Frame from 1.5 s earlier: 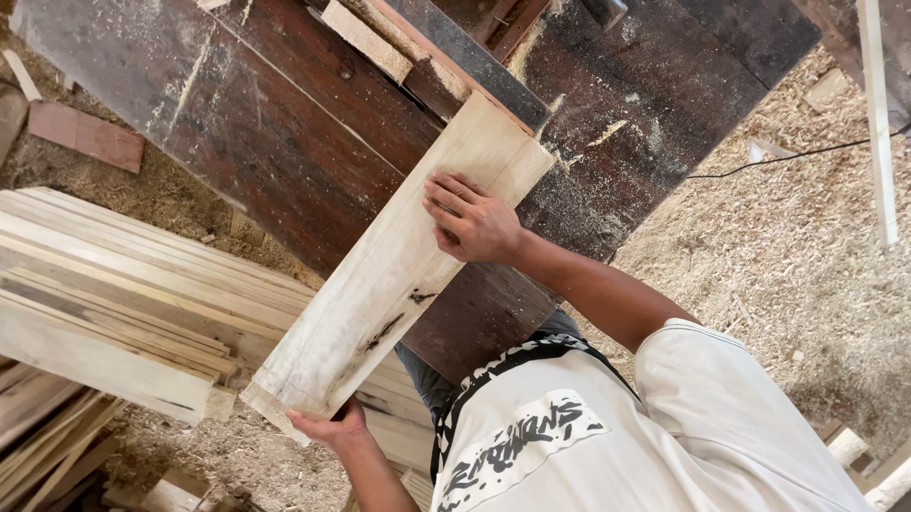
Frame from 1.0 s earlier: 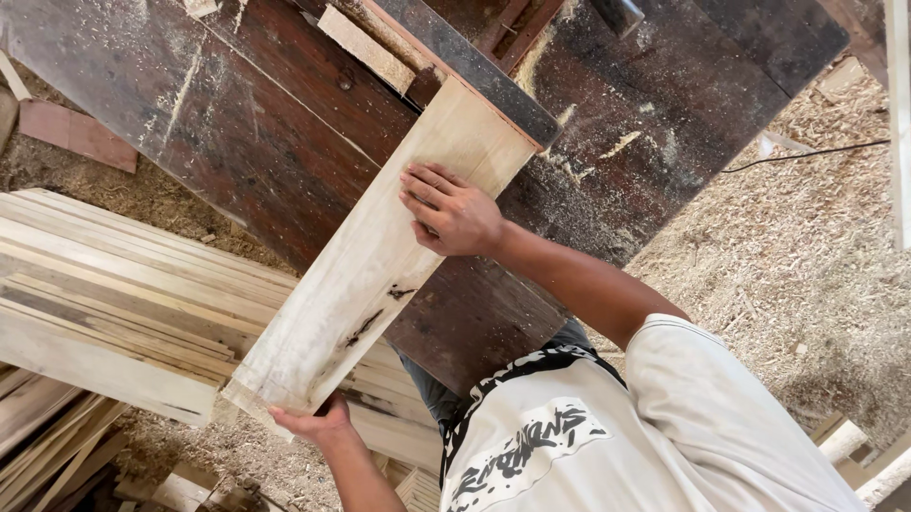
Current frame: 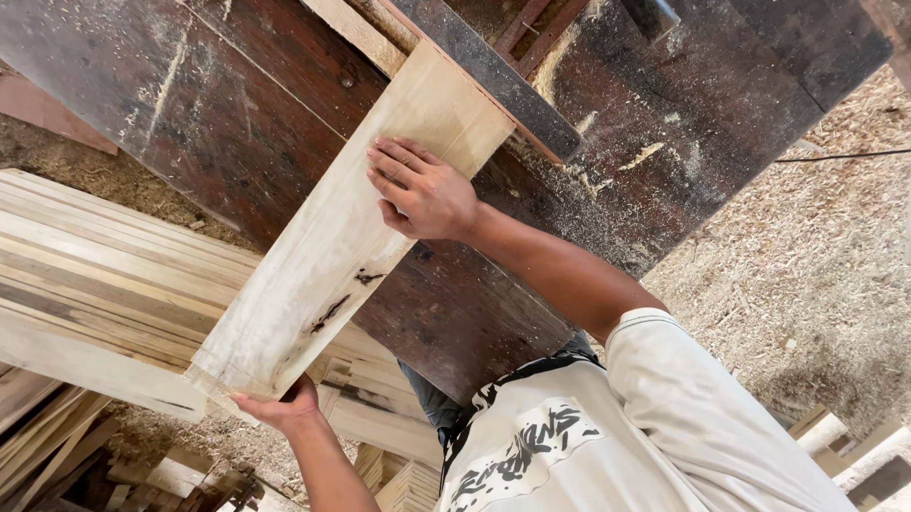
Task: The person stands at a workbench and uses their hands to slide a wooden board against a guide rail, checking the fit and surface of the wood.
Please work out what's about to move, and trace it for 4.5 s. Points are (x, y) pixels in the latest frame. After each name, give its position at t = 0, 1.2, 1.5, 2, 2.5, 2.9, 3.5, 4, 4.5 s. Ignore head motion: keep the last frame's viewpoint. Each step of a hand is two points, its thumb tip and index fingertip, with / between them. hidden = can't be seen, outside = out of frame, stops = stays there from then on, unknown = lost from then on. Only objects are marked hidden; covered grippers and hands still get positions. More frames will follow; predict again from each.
pale wooden board with tenon ends: (349, 230) (307, 203) (295, 188) (264, 156) (264, 220) (373, 353) (397, 366) (375, 313) (382, 296)
left hand: (235, 401)/(247, 369) (194, 387)/(209, 352) (181, 379)/(194, 342) (145, 337)/(162, 317) (189, 394)/(199, 363) (311, 511)/(317, 492) outside/(253, 508) (192, 487)/(209, 480) (226, 434)/(262, 435)
right hand: (384, 198)/(375, 171) (331, 158)/(324, 133) (317, 144)/(310, 119) (289, 84)/(282, 63) (328, 245)/(268, 173) (407, 314)/(382, 306) (475, 349)/(449, 330) (393, 306)/(382, 273) (406, 288)/(377, 256)

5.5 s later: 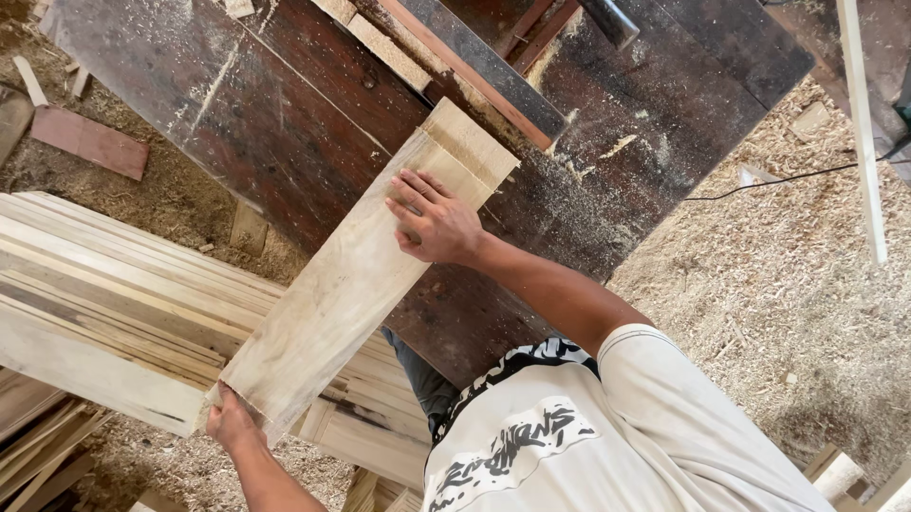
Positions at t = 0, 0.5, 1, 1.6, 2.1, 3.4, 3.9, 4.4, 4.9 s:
pale wooden board with tenon ends: (362, 270) (332, 240) (307, 213) (300, 207) (291, 187) (347, 292) (413, 319) (414, 302) (413, 288)
small wooden offcut strip: (389, 53) (389, 53) (389, 53) (389, 53) (389, 53) (389, 53) (389, 53) (389, 53) (435, 136)
left hand: (222, 382)/(235, 391) (186, 352)/(202, 364) (161, 333)/(178, 343) (154, 325)/(170, 334) (143, 306)/(156, 309) (214, 420)/(243, 432) (256, 407)/(277, 438) (267, 398)/(284, 420) (264, 384)/(277, 410)
right hand: (400, 228)/(391, 200) (368, 197)/(361, 165) (338, 166)/(331, 136) (327, 157)/(322, 125) (319, 147)/(316, 114) (366, 248)/(356, 217) (465, 297)/(456, 262) (467, 262)/(458, 241) (415, 185)/(403, 146)

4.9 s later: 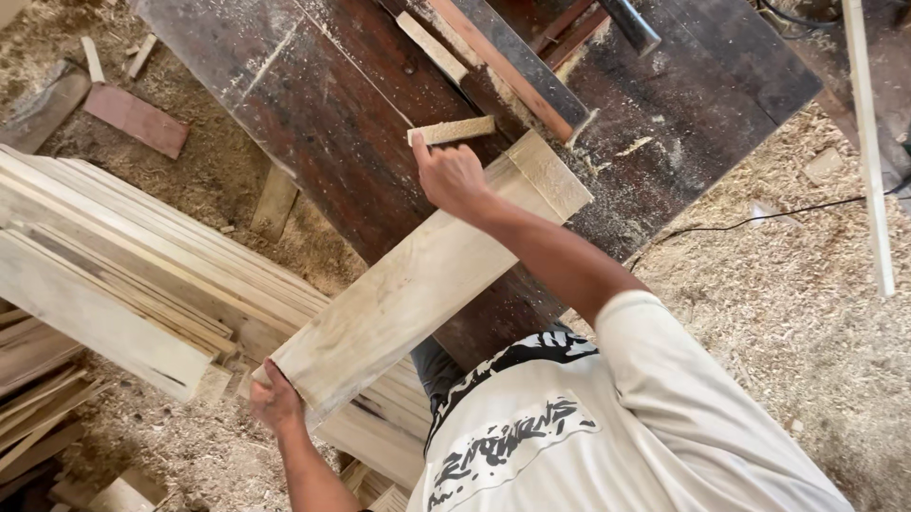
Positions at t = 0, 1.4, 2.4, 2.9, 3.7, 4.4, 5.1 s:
pale wooden board with tenon ends: (420, 280) (413, 257) (371, 209) (361, 193) (338, 168) (303, 129) (399, 360)
left hand: (268, 358)/(278, 387) (267, 352)/(283, 373) (220, 309)/(235, 337) (207, 297)/(222, 325) (192, 269)/(206, 297) (182, 239)/(200, 268) (369, 491)/(404, 489)
right hand: (428, 171)/(420, 133) (449, 224)/(446, 206) (404, 169)/(401, 148) (387, 147)/(387, 126) (362, 120)/(366, 100) (311, 69)/(313, 57) (364, 363)/(392, 336)

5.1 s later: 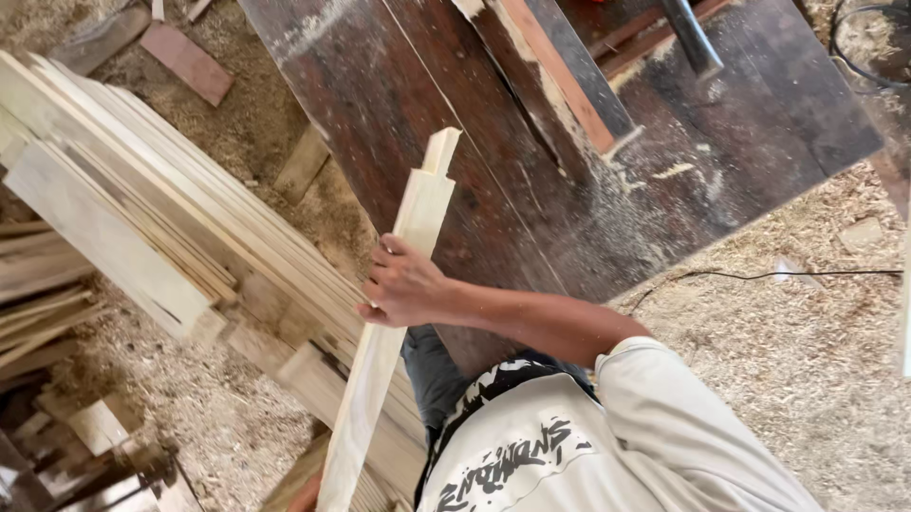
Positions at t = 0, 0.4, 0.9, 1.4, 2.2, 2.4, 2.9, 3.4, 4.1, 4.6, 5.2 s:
pale wooden board with tenon ends: (384, 320) (447, 414) (444, 392) (434, 394) (410, 391) (340, 445) (296, 511) (310, 511) (375, 427) stops
knotty wooden board with slotted ends: hidden hidden hidden outside outside outside outside outside outside outside (347, 482)
left hand: (316, 436)/(349, 446) outside/(357, 506) outside (410, 500)/outside outside outside outside outside outside outside outside
right hand: (356, 307)/(388, 291) (415, 397)/(444, 387) (388, 381)/(423, 374) (416, 354)/(412, 359) (389, 374)/(406, 333) (307, 425)/(315, 386) (276, 455)/(287, 441) (318, 465)/(322, 455) outside outside (377, 466)/(360, 420)

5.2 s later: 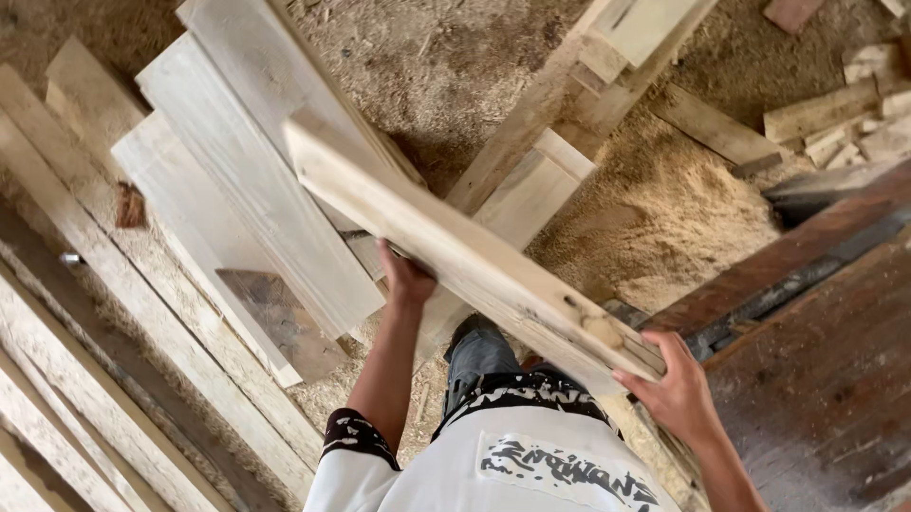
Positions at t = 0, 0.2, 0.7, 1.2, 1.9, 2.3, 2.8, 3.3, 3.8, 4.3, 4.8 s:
knotty wooden board with slotted ends: (470, 259) (500, 300) (598, 349) (667, 416) (658, 410) (686, 380) (715, 394) (727, 389) (726, 383) (687, 348) (666, 344)
left hand: (371, 240)/(418, 241) (453, 245)/(483, 241) (611, 362)/(620, 329) (708, 435)/(683, 417) (718, 432)/(701, 416) (736, 411)/(722, 399) (797, 456)/(752, 418) (848, 285)/(827, 279) (840, 188)/(817, 216) (753, 232)/(675, 204) (704, 279)/(658, 240)
right hand: (614, 373)/(641, 334) (677, 439)/(708, 406) outside outside outside outside outside outside outside outside outside

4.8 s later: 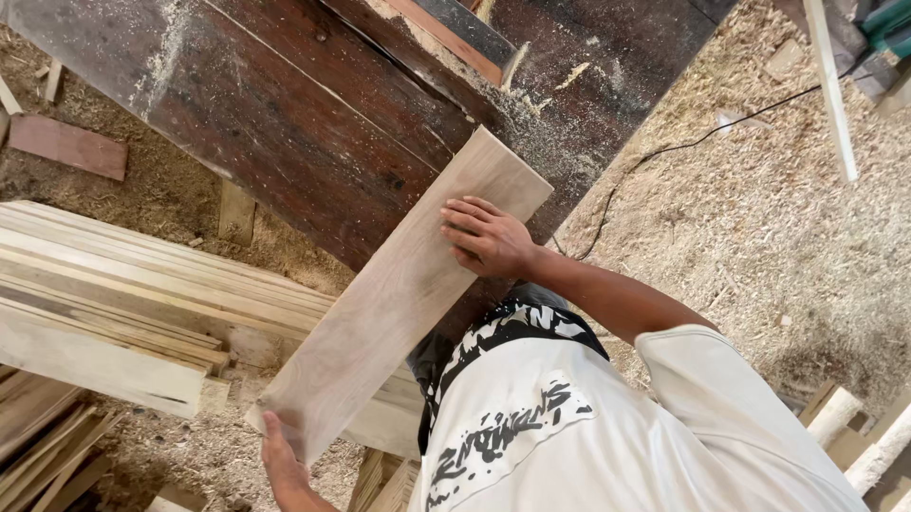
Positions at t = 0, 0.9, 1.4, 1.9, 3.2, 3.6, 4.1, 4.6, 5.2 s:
knotty wooden board with slotted ends: (399, 292) (353, 228) (329, 216) (296, 190) (269, 210) (329, 275) (382, 285) (386, 266) (377, 255)
left hand: (265, 411)/(268, 419) (222, 341)/(234, 356) (198, 332)/(211, 348) (167, 312)/(185, 332) (171, 351)/(194, 382) (211, 397)/(234, 413) (256, 399)/(273, 405) (261, 374)/(270, 383) (252, 372)/(264, 381)
right hand: (455, 245)/(449, 229) (399, 163)/(392, 144) (370, 149)/(362, 126) (333, 122)/(326, 99) (288, 153)/(275, 121) (363, 233)/(350, 200) (432, 225)/(425, 210) (442, 186)/(438, 171) (436, 181)/(431, 162)

